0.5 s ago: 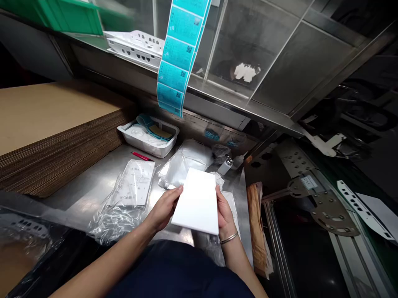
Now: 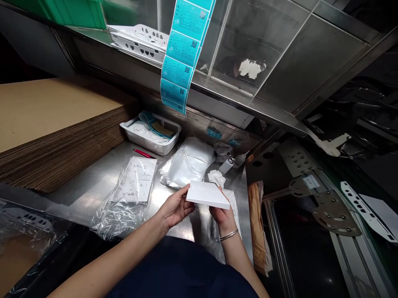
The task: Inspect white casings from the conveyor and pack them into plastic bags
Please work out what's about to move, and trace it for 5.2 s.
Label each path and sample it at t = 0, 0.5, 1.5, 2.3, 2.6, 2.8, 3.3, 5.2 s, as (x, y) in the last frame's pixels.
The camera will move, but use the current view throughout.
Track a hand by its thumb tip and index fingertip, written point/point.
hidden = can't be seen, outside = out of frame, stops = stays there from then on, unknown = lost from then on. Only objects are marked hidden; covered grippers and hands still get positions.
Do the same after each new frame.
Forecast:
white plastic casing: (207, 195) (200, 200) (187, 202) (149, 186) (149, 186) (147, 187) (169, 177) (141, 173)
clear plastic bag: hidden hidden hidden (190, 170) (189, 173) (187, 178) (189, 184) (137, 180)
left hand: (190, 187)/(193, 189) (183, 190)/(185, 193) (187, 207)/(190, 187) (123, 184)/(159, 179) (122, 183)/(164, 177) (125, 182)/(165, 176) (154, 174)/(177, 172) (155, 186)/(144, 170)
right hand: (218, 185)/(212, 184) (219, 186)/(218, 185) (203, 187)/(198, 188) (187, 187)/(184, 185) (185, 180)/(189, 183) (189, 171)/(193, 178) (184, 174)/(184, 177) (240, 249)/(233, 232)

